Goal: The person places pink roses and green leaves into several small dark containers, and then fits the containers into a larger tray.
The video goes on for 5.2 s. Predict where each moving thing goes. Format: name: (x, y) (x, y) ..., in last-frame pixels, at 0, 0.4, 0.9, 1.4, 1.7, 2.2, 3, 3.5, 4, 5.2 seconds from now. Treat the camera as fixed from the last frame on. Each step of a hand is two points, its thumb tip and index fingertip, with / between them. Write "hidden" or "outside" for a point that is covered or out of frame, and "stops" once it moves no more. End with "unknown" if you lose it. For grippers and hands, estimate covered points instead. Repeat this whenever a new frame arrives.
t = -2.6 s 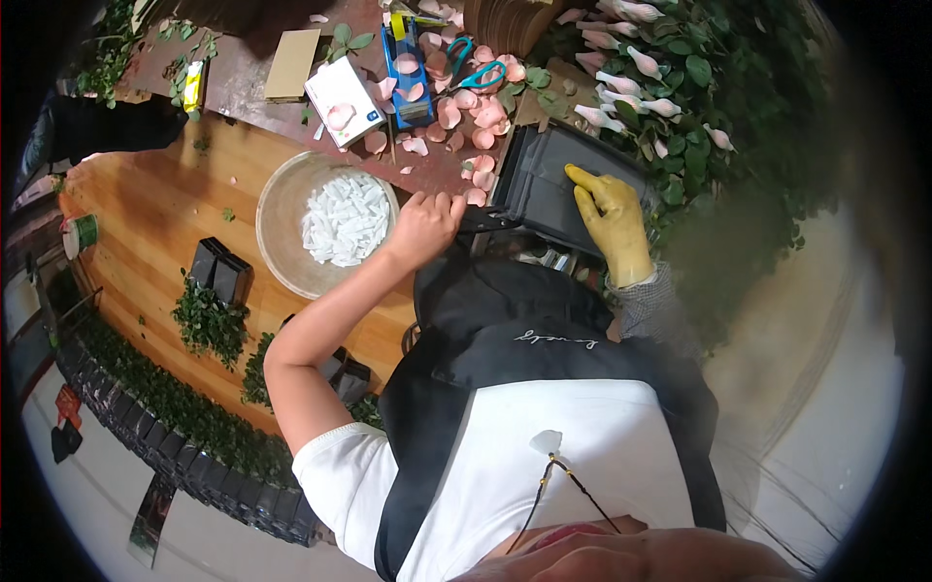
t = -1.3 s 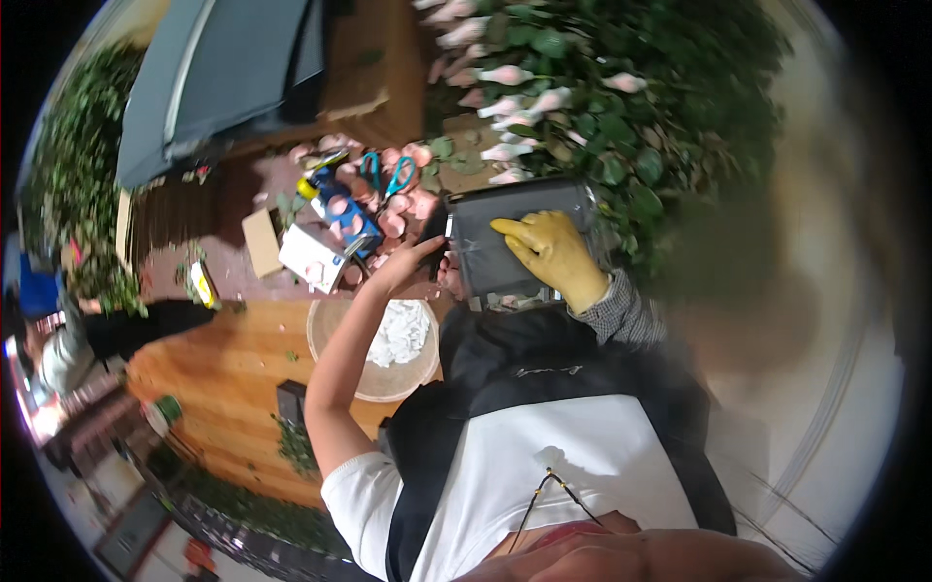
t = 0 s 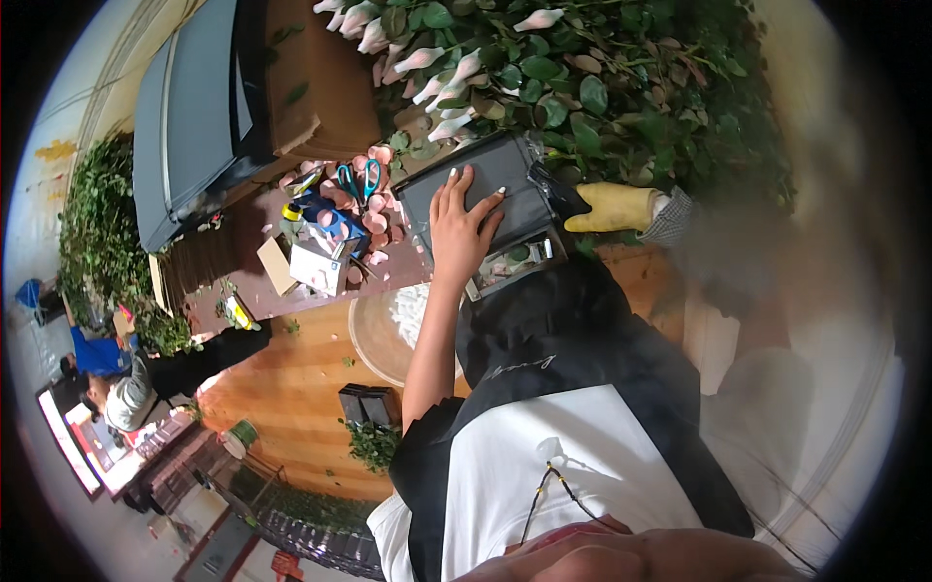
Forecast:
black stapler: (558, 192) (555, 195) (572, 182) (398, 293) (391, 276) (387, 267) stops
left hand: (497, 212)/(496, 194) (489, 212)/(491, 196) (471, 215)/(468, 195) (437, 302)/(414, 279) (417, 280)/(393, 275) (393, 287)/(372, 279) (373, 299)/(364, 290) (357, 297)/(351, 289) (378, 243)/(390, 245) (513, 133)/(511, 98)
right hand: (569, 227)/(576, 209) (554, 220)/(564, 212) (591, 196)/(587, 187) (441, 316)/(431, 276) (363, 271)/(345, 250) (356, 255)/(363, 260) (488, 202)/(526, 219) (314, 231)/(320, 231) (401, 316)/(408, 320) (579, 192)/(570, 221)

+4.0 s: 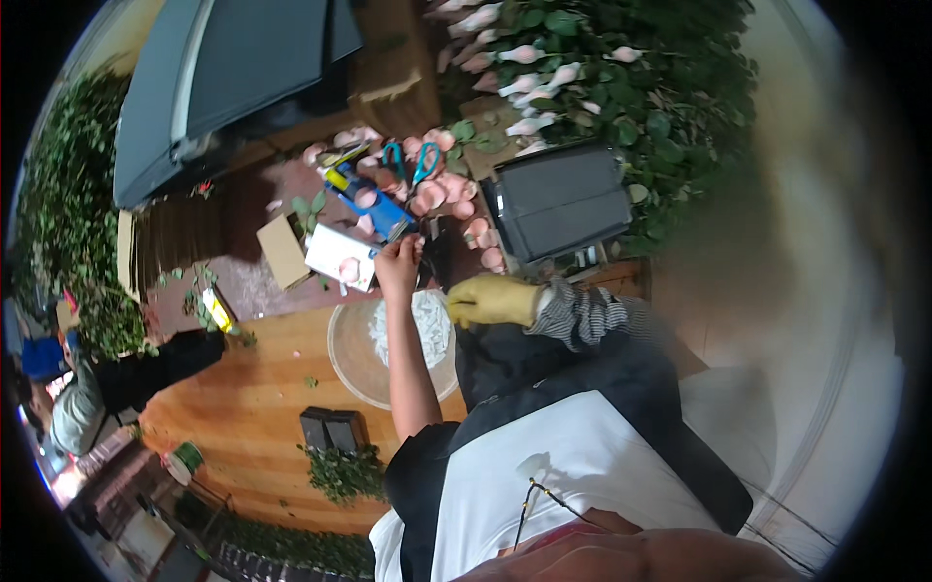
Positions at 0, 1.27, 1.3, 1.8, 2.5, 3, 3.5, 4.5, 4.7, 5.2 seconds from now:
rose bouquet in dark wrapping: (562, 201) (562, 201) (562, 201) (528, 189) (539, 193) (557, 185) (743, 250) (775, 267) (767, 309) (782, 331)
left hand: (412, 235)/(423, 239) (583, 145)/(590, 113) (585, 153)/(587, 118) (583, 206)/(588, 180) (576, 210)/(574, 169) (540, 229)/(526, 246) (685, 261)/(665, 180) (707, 231)/(700, 148) (716, 236)/(707, 153) (756, 309)/(786, 295)
right hand: (454, 313)/(457, 319) (638, 204)/(629, 228) (636, 209)/(627, 232) (595, 249)/(583, 248) (619, 243)/(603, 234) (643, 202)/(621, 196) (768, 278)/(762, 250) (786, 293)/(784, 264) (788, 297)/(788, 270) (786, 322)/(788, 305)

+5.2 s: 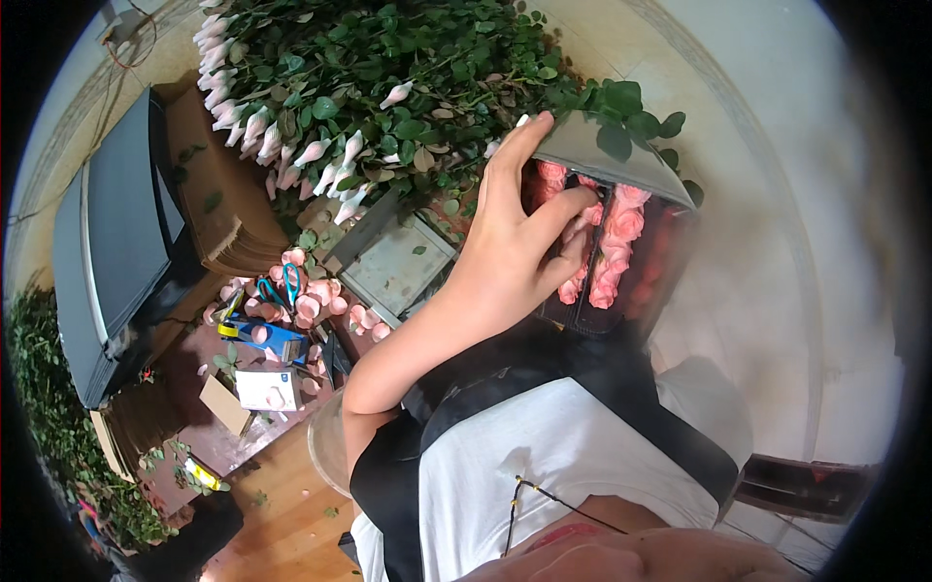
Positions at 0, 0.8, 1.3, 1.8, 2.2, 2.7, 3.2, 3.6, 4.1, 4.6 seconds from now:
rose bouquet in dark wrapping: (609, 233) (584, 238) (596, 245) (599, 245) (570, 237) (565, 243) (577, 250) (586, 248) (579, 240) (519, 252)
left hand: (574, 234)/(586, 197) (531, 233)/(533, 214) (563, 226)/(566, 209) (566, 225)/(572, 195) (531, 232)/(532, 203) (536, 234)/(539, 204) (543, 238)/(546, 215) (378, 188)/(368, 212) (419, 179)/(409, 153) (544, 251)/(530, 206)
right hand: (661, 213)/(646, 197) (656, 215)/(645, 214) (662, 217)/(657, 228) (651, 209)/(649, 227) (626, 210)/(626, 226) (633, 211)/(629, 222) (641, 204)/(633, 207) (645, 194)/(629, 183) (644, 186)/(622, 169) (620, 181)/(599, 164)

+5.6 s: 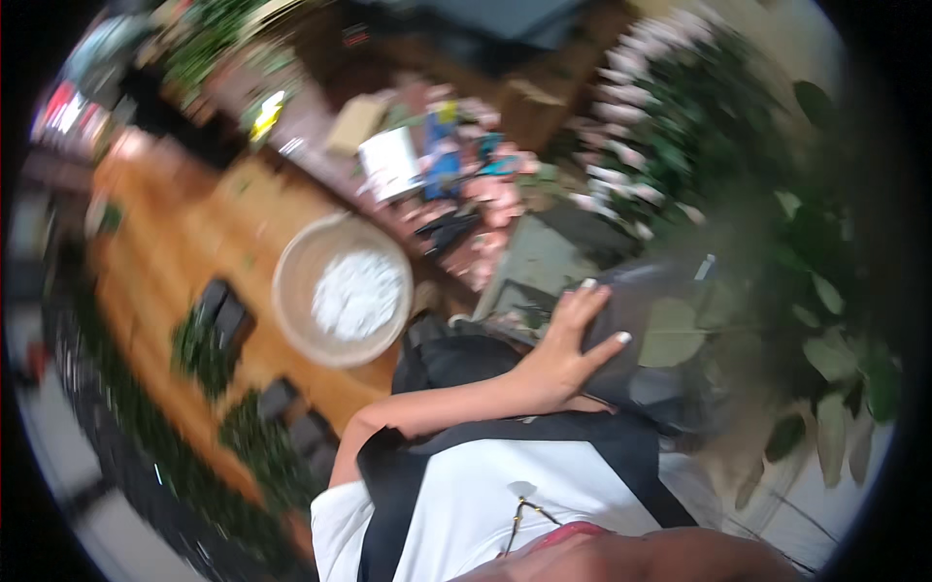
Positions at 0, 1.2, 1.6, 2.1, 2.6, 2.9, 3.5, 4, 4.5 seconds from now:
rose bouquet in dark wrapping: (658, 342) (236, 448) (223, 410) (241, 375) (253, 383) (244, 369) (226, 369) stops
rose bouquet in dark wrapping: (277, 399) (277, 399) (277, 399) (277, 399) (277, 399) (262, 391) (260, 384) (244, 385) (244, 385)
rose bouquet in dark wrapping: (307, 432) (307, 432) (307, 432) (307, 432) (326, 421) (291, 405) (283, 403) (266, 407) (266, 407)
rose bouquet in dark wrapping: (323, 463) (323, 463) (323, 463) (323, 463) (323, 463) (323, 463) (323, 463) (323, 463) (335, 433)
left hand: (608, 406)/(628, 336) (288, 458)/(249, 470) (253, 406)/(248, 413) (293, 431)/(292, 431) (322, 439)/(336, 436) (294, 416)/(305, 414) (300, 415)/(309, 413) (298, 418)/(301, 417) (336, 452)/(344, 445)
right hand: (620, 267)/(613, 256) (227, 396)/(231, 386) (218, 392)/(223, 384) (240, 371)/(244, 365) (243, 371)/(245, 365) (239, 352)/(240, 345) (233, 268)/(242, 260) (229, 279)/(234, 270) (218, 334)/(217, 323)

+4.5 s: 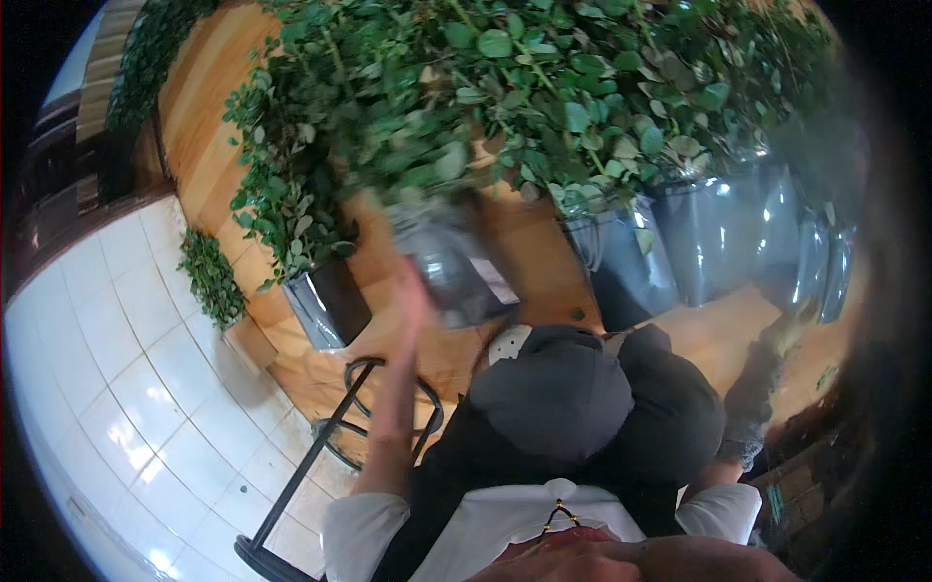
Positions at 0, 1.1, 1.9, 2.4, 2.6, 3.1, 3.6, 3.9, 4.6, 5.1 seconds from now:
rose bouquet in dark wrapping: (454, 269) (523, 259) (553, 263) (553, 263) (553, 263) (553, 263) (553, 263) hidden hidden hidden
rose bouquet in dark wrapping: (328, 303) (436, 271) (448, 247) (439, 238) (439, 238) (439, 238) hidden hidden hidden hidden
left hand: (410, 259)/(421, 269) (389, 270)/(394, 261) (408, 232)/(388, 215) (407, 329)/(386, 301) (378, 419)/(373, 406) (393, 415)/(403, 401) (557, 572)/(545, 569) outside outside unknown
right hand: (812, 290)/(816, 287) (500, 216)/(511, 188) (700, 226)/(711, 199) (780, 406)/(803, 381) (726, 483)/(743, 465) outside/(514, 573) outside outside outside outside

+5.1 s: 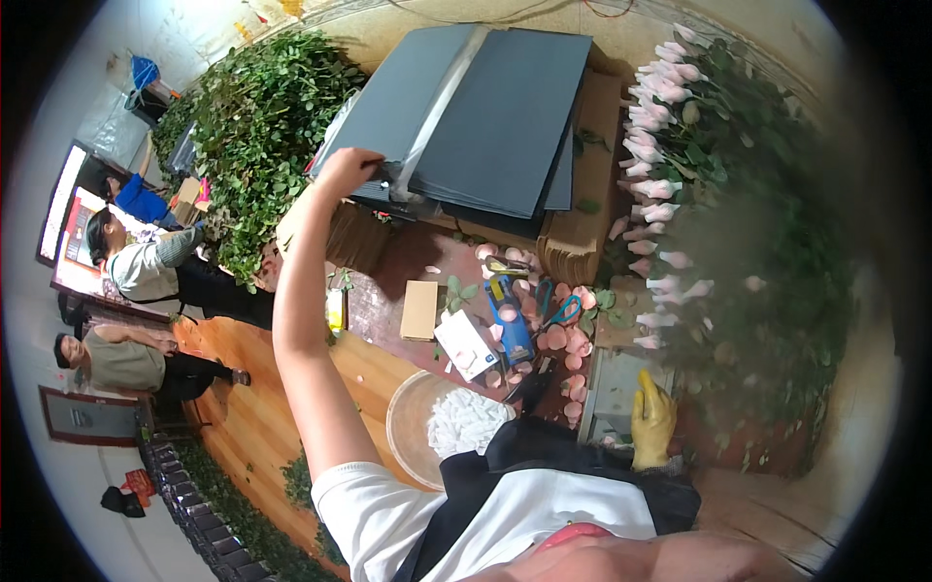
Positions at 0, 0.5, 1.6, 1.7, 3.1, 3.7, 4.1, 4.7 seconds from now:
dark corrugated wrapping sheet: (396, 109) (353, 84) (658, 399) (676, 422) (650, 386) (635, 389) stops
small brown cardboard piece: (419, 308) (419, 308) (419, 308) (419, 308) (419, 308) (419, 308) (422, 293) (606, 398)
left hand: (375, 167)/(384, 155) (327, 81)/(329, 80) (606, 301)/(605, 245) (648, 335)/(667, 288) (619, 409)/(632, 366) (516, 351)/(518, 343) (434, 308)/(404, 295) (604, 381)/(604, 388)
right hand: (642, 392)/(645, 373) (645, 392)/(648, 372) (772, 393)/(770, 378) (772, 388)/(770, 372) (643, 431)/(633, 396) (646, 409)/(639, 363) (647, 411)/(639, 365) (638, 404)/(629, 366)

